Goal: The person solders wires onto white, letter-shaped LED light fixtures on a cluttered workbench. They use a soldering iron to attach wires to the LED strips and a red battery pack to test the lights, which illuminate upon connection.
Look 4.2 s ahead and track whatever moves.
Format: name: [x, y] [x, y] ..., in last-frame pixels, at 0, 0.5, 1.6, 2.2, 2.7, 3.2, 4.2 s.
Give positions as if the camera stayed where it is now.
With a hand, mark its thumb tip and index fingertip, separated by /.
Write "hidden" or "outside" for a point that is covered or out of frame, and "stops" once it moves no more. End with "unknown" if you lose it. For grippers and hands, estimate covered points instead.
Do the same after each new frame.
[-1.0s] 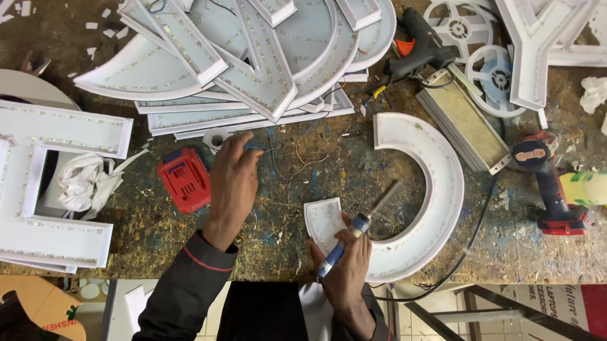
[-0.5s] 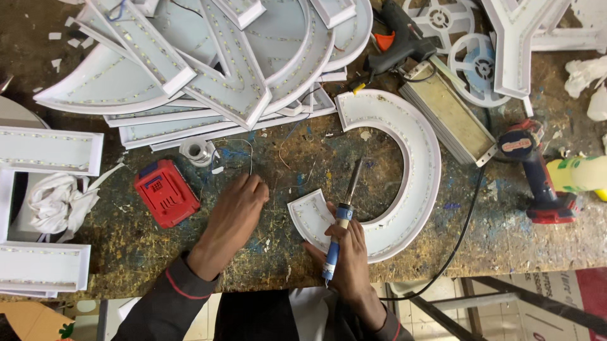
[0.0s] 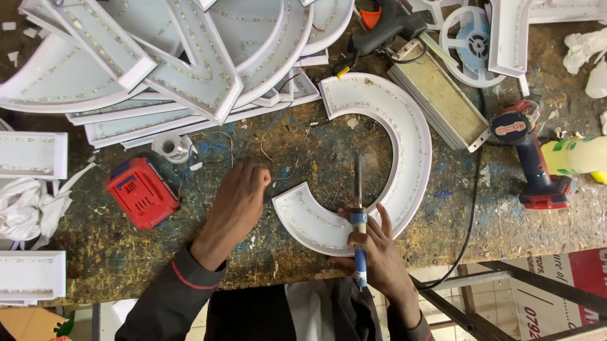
white C-shaped LED letter: [409, 180] [409, 176] [408, 175] [408, 174] [405, 168] [401, 172] [400, 168]
blue-handled soldering iron: [358, 220] [367, 218] [406, 213] [354, 213] [344, 205] [363, 213] [362, 215]
left hand: [256, 183]/[262, 190] [267, 185]/[267, 172] [264, 188]/[266, 187] [257, 185]/[260, 182] [279, 201]/[280, 202] [273, 202]/[280, 202] [294, 219]/[299, 173]
right hand: [329, 262]/[349, 242] [333, 256]/[358, 240] [412, 244]/[407, 229] [328, 251]/[346, 232] [317, 242]/[336, 221] [332, 246]/[355, 232] [329, 244]/[349, 235]

